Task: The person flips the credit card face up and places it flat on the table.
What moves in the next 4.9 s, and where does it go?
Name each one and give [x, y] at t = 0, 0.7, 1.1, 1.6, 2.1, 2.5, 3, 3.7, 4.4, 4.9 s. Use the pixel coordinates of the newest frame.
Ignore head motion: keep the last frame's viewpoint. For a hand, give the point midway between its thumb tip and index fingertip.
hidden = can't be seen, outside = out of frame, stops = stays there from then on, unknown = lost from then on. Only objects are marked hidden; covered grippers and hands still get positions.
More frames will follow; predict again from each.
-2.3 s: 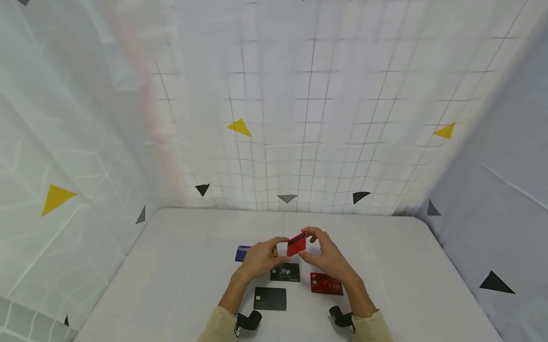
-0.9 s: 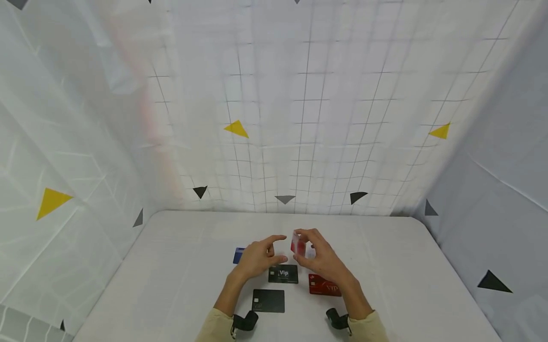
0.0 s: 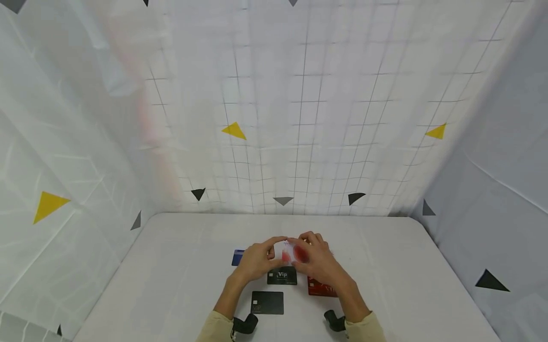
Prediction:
white and red credit card: [300, 250] [300, 248] [291, 246] [287, 244] [285, 248] stops
left hand: [292, 250] [291, 249] [287, 246] [281, 246] [279, 251] [279, 253] [279, 254] [274, 245] [249, 243] [241, 255]
right hand: [295, 252] [299, 252] [304, 250] [300, 247] [297, 253] [297, 256] [297, 256] [297, 243] [294, 243] [279, 249]

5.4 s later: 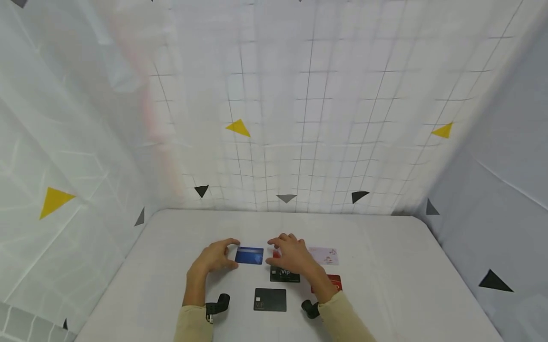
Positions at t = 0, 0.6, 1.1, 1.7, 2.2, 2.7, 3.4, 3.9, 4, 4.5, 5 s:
blue credit card: [249, 256] [250, 256] [249, 257] [250, 257] [251, 257] [261, 249] [289, 244] [292, 245] [293, 244] [296, 243] [297, 242]
left hand: [245, 256] [245, 257] [245, 257] [246, 259] [247, 256] [256, 250] [283, 246] [287, 246] stops
right hand: [273, 253] [265, 258] [264, 259] [265, 259] [264, 258] [273, 251] [300, 247] [306, 246] [306, 245] [306, 242] [304, 240]

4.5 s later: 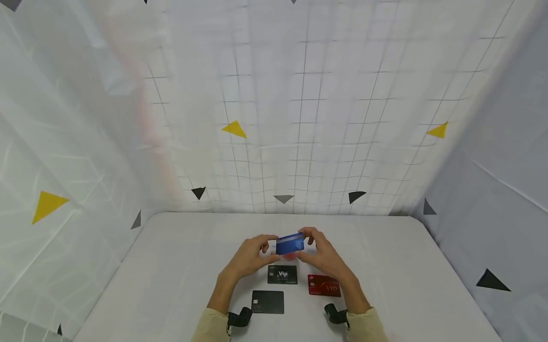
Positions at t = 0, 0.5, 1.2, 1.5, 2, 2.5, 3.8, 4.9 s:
blue credit card: [289, 244] [290, 243] [289, 245] [288, 246] [289, 247] [290, 251] [267, 250] [253, 256]
left hand: [285, 248] [286, 248] [289, 253] [288, 251] [285, 246] [288, 249] [261, 248] [247, 256]
right hand: [303, 243] [301, 241] [295, 242] [292, 244] [289, 246] [289, 250] [281, 253] [268, 259]

